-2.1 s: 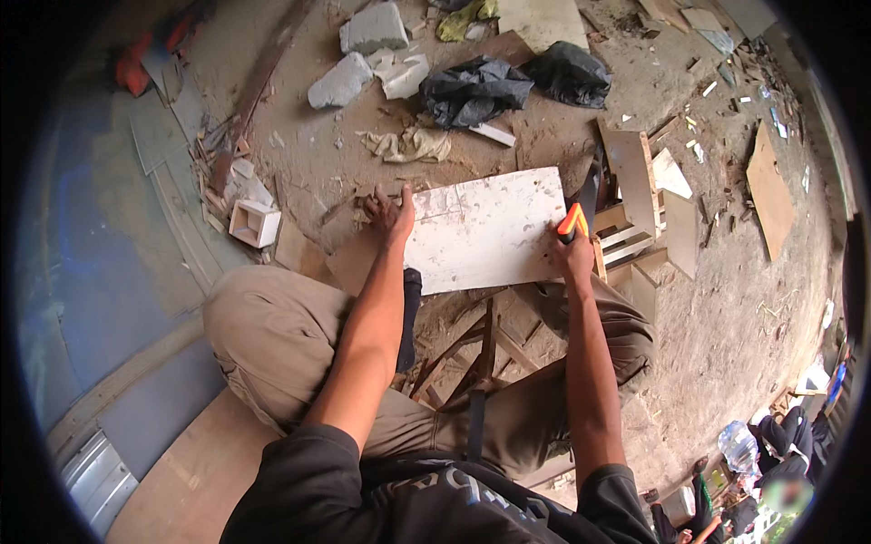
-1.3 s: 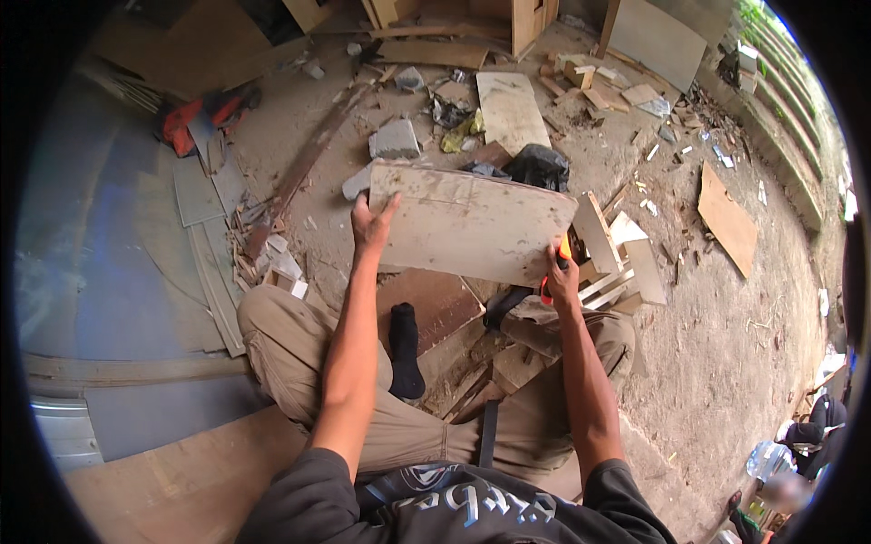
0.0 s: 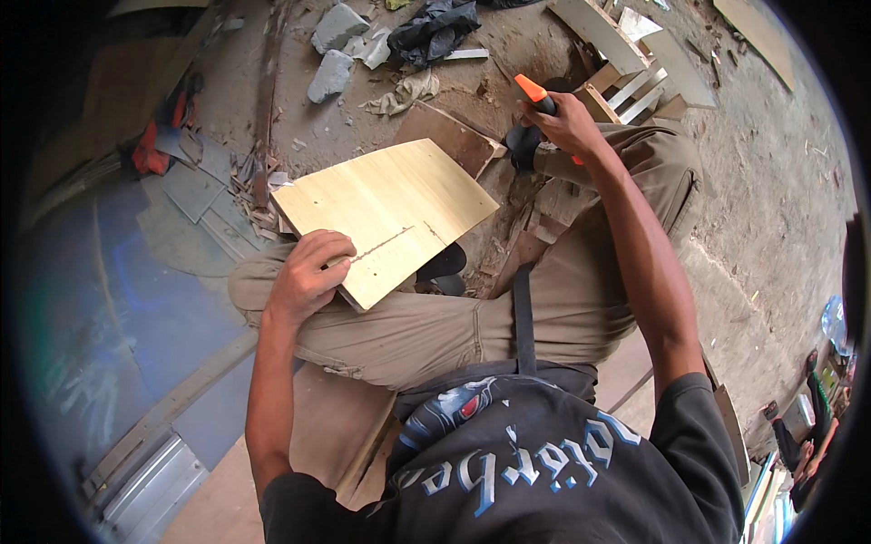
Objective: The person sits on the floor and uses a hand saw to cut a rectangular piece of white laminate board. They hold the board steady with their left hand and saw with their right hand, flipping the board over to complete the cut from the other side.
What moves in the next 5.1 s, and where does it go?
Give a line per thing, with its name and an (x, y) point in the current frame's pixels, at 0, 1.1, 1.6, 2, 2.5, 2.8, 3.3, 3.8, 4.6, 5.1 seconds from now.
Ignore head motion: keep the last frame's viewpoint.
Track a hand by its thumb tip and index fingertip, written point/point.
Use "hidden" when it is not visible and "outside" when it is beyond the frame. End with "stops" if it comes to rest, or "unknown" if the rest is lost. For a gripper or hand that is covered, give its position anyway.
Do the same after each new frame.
white laminate board: (385, 215) (427, 110) (430, 75) (446, 74) (432, 70) (412, 68) (418, 66) (419, 79) (427, 62) (443, 66)
hand saw with orange handle: (524, 84) (537, 13) (502, 140) (511, 133) (484, 141) (459, 119) (496, 159) (502, 161) (476, 97) (477, 49)
left hand: (344, 268)/(342, 265) (407, 115)/(380, 96) (423, 55)/(391, 43) (436, 50)/(415, 39) (423, 43)/(394, 27) (400, 36)/(369, 20) (405, 52)/(384, 46) (414, 40)/(384, 31) (416, 23)/(381, 21) (436, 33)/(423, 12)
right hand: (520, 107)/(532, 113) (558, 62)/(564, 74) (520, 247)/(536, 237) (536, 248)/(552, 242) (499, 242)/(523, 245) (475, 223)/(511, 225) (518, 276)/(552, 274) (537, 265)/(550, 278) (528, 179)/(543, 206) (494, 85)/(505, 106)

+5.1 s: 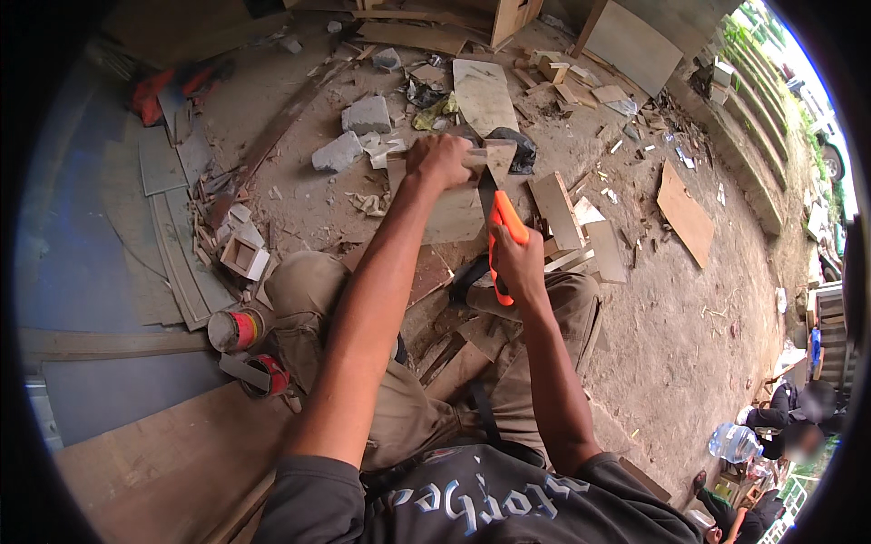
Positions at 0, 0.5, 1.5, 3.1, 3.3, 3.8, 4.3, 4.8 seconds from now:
white laminate board: (453, 197) (431, 196) (418, 199) (422, 217) (414, 216) (399, 203) (432, 253) (454, 247)
hand saw with orange handle: (495, 200) (468, 209) (472, 282) (511, 243) (517, 252) (548, 235) (485, 256) (471, 258)
left hand: (464, 174)/(463, 154) (448, 168)/(434, 142) (432, 164)/(415, 135) (427, 173)/(404, 142) (409, 174)/(382, 150) (327, 169)/(317, 186) (369, 239)/(359, 254) (414, 247)/(407, 229)
right hand: (494, 226)/(492, 241) (467, 244)/(476, 257) (470, 315)/(480, 333) (503, 276)/(503, 288) (503, 260)/(499, 283) (541, 254)/(525, 270) (486, 289)/(495, 309) (470, 291)/(483, 309)

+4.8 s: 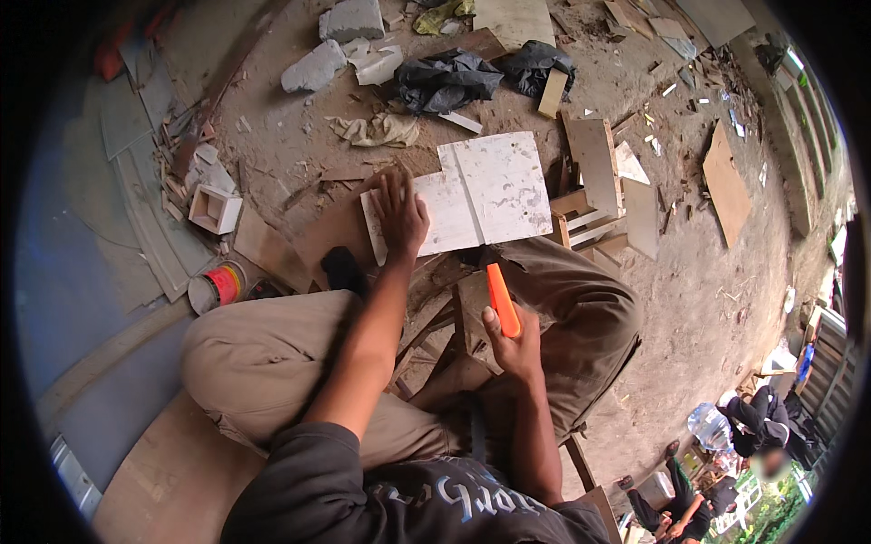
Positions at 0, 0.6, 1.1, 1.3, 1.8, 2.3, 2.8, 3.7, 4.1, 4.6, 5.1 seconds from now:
white laminate board: (465, 200) (469, 194) (471, 196) (471, 195) (474, 196) (474, 197) (476, 200) (472, 198) (483, 196) (474, 193) (474, 196)
hand saw with orange handle: (487, 254) (482, 248) (497, 254) (490, 257) (496, 291) (486, 281) (491, 286) (473, 234) (461, 176) (450, 162) (487, 272)
left hand: (414, 197)/(405, 174) (427, 194)/(414, 174) (433, 196)/(427, 173) (436, 175)/(430, 173) (435, 167)/(434, 181) (438, 174)/(437, 183) (439, 169)/(436, 179) (434, 173)/(433, 183) (447, 172)/(443, 180) (441, 174)/(435, 179) (436, 168)/(435, 180)
right hand: (481, 310)/(495, 325) (467, 312)/(480, 327) (494, 310)/(497, 320) (490, 319)/(503, 329) (503, 357)/(512, 361) (489, 338)/(491, 336) (492, 342)/(494, 342) (469, 278)/(476, 282) (456, 198)/(466, 212) (446, 190)/(453, 198) (490, 332)/(494, 343)

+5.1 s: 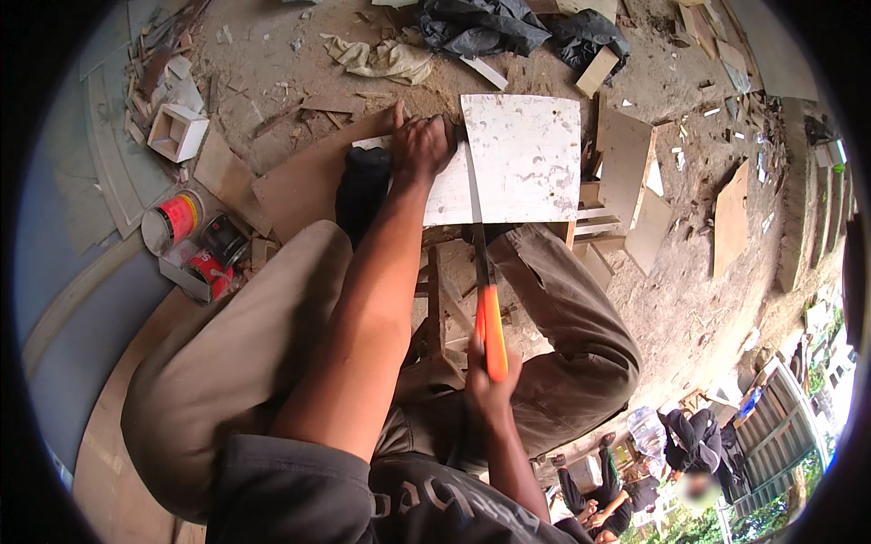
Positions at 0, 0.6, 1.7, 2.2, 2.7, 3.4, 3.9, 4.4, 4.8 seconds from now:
hand saw with orange handle: (483, 265) (480, 264) (487, 114) (524, 296) (501, 295) (510, 293) (504, 284) (476, 128) (499, 192)
left hand: (448, 120)/(441, 132) (446, 118)/(439, 129) (472, 130)/(460, 138) (450, 111)/(445, 128) (447, 108)/(441, 128) (448, 112)/(442, 126) (444, 112)/(439, 126) (460, 127)/(446, 138) (459, 118)/(451, 130)
right hand: (473, 337)/(474, 348) (469, 337)/(470, 341) (478, 160)/(480, 174) (503, 379)/(506, 363) (496, 383)/(499, 384) (503, 373)/(511, 390) (497, 364)/(501, 341) (473, 181)/(480, 196) (493, 249)/(495, 245)

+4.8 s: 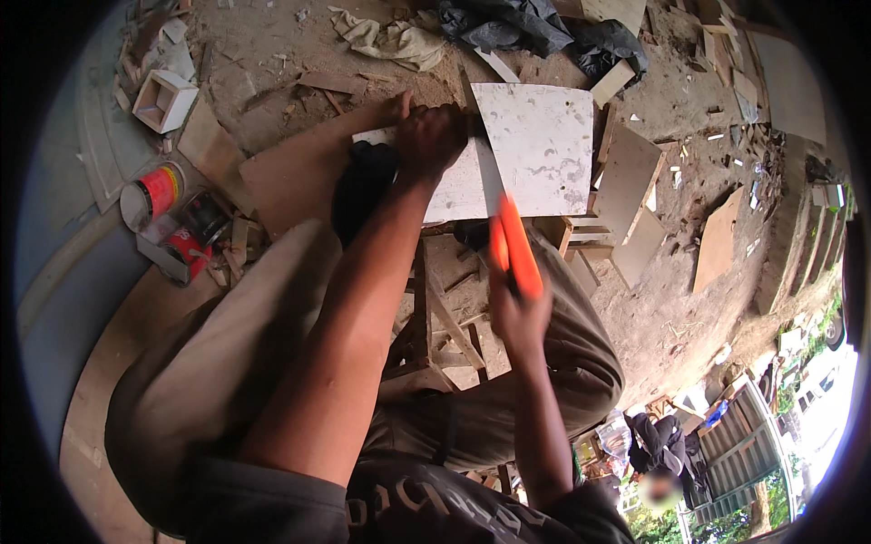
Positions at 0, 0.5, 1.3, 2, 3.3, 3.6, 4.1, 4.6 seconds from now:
hand saw with orange handle: (502, 200) (515, 293) (485, 161) (486, 220) (494, 220) (503, 220) (520, 304) (494, 196)
left hand: (464, 112)/(453, 123) (465, 112)/(456, 121) (449, 116)/(443, 119) (443, 111)/(430, 118) (442, 113)/(437, 122) (451, 111)/(444, 120) stops
right hand: (491, 261)/(493, 255) (506, 377)/(509, 351) (477, 219)/(480, 232) (479, 298)/(489, 289) (493, 292)/(497, 279) (507, 283)/(517, 258) (523, 387)/(530, 361) (489, 264)/(493, 248)

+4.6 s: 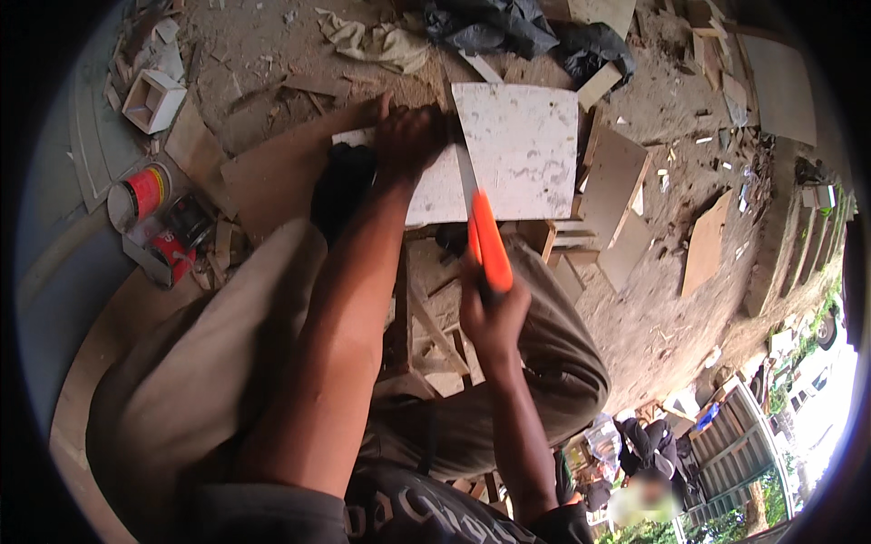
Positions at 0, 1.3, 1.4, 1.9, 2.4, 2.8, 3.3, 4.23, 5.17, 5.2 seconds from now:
hand saw with orange handle: (476, 197) (484, 221) (488, 297) (480, 176) (481, 124) (499, 270) (490, 288) (472, 126) (490, 293) (493, 301)
right hand: (469, 266)/(475, 251) (477, 282)/(485, 273) (478, 372)/(489, 350) (474, 239)/(479, 243) (469, 171)/(474, 179) (496, 338)/(497, 329) (482, 377)/(485, 371) (459, 208)/(462, 199) (476, 375)/(481, 348) (479, 395)/(483, 365)

